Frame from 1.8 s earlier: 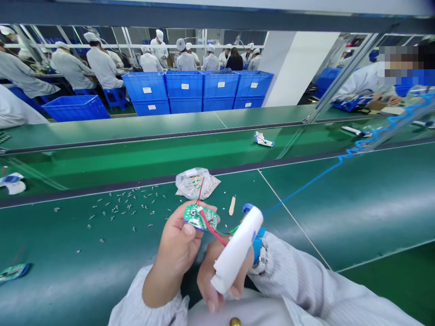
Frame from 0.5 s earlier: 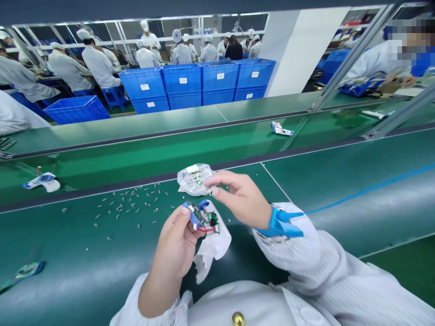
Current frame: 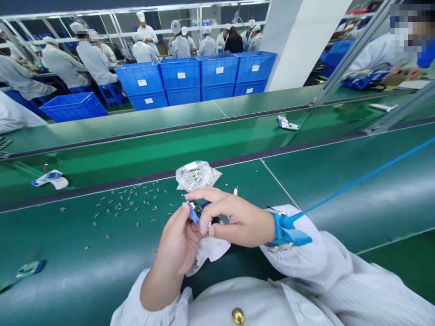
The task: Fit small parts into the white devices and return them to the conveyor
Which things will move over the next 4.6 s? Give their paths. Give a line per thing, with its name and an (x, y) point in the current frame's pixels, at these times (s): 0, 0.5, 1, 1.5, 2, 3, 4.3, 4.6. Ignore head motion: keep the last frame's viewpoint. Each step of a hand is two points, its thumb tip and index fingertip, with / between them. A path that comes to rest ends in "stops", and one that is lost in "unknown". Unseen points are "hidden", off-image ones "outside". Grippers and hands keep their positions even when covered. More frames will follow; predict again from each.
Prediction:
white device with blue display and circuit board: (207, 237) (210, 237) (210, 237) (215, 240) (215, 238) (214, 240) (278, 122) (278, 122)
white device with blue display and circuit board: (52, 179) (52, 179) (52, 179) (52, 179) (52, 179) (52, 179) (126, 164) (147, 148)
left hand: (192, 202)/(196, 213) (190, 202)/(195, 204) (191, 215)/(198, 207) (194, 225)/(203, 211) (193, 225)/(200, 206) (215, 240)/(205, 210) (151, 162)/(144, 160) (155, 157)/(152, 155)
right hand: (206, 228)/(202, 236) (209, 208)/(208, 222) (210, 215)/(219, 232) (216, 219)/(224, 237) (214, 218)/(221, 238) (221, 229)/(238, 246) (246, 170)/(248, 177) (234, 178)/(235, 185)

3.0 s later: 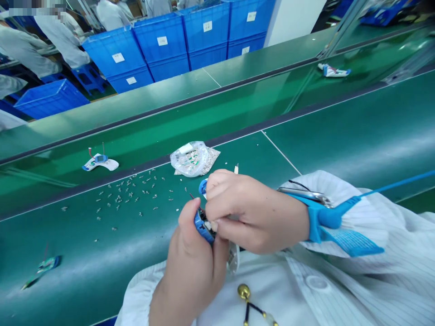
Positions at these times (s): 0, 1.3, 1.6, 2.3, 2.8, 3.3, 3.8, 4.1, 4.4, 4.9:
white device with blue display and circuit board: (212, 228) (284, 69) stops
white device with blue display and circuit board: (101, 163) (116, 156) (133, 136) (199, 160) (202, 185) (202, 199) (205, 208) (207, 210) (207, 209) (200, 203)
left hand: (215, 225)/(201, 196) (142, 150)/(135, 149) (143, 144)/(140, 143) (179, 212)/(191, 221) (189, 205)/(197, 199) (188, 197)/(192, 187) (203, 203)/(202, 193) (201, 198)/(202, 193) (196, 197)/(200, 190) (187, 188)/(193, 186)
right hand: (219, 216)/(239, 232) (245, 145)/(247, 153) (231, 156)/(234, 164) (220, 123)/(198, 157) (193, 164)/(187, 165) (205, 188)/(196, 156) (194, 197)/(202, 206) (191, 190)/(200, 201) (195, 186)/(204, 200) (201, 152)/(196, 155)

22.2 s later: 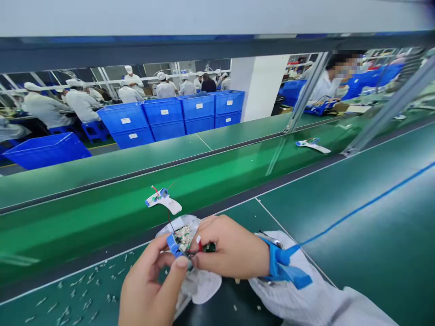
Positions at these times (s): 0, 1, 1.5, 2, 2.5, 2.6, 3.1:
white device with blue display and circuit board: (192, 263) (184, 249) (180, 243) (196, 262) (202, 266) (202, 265) (207, 274)

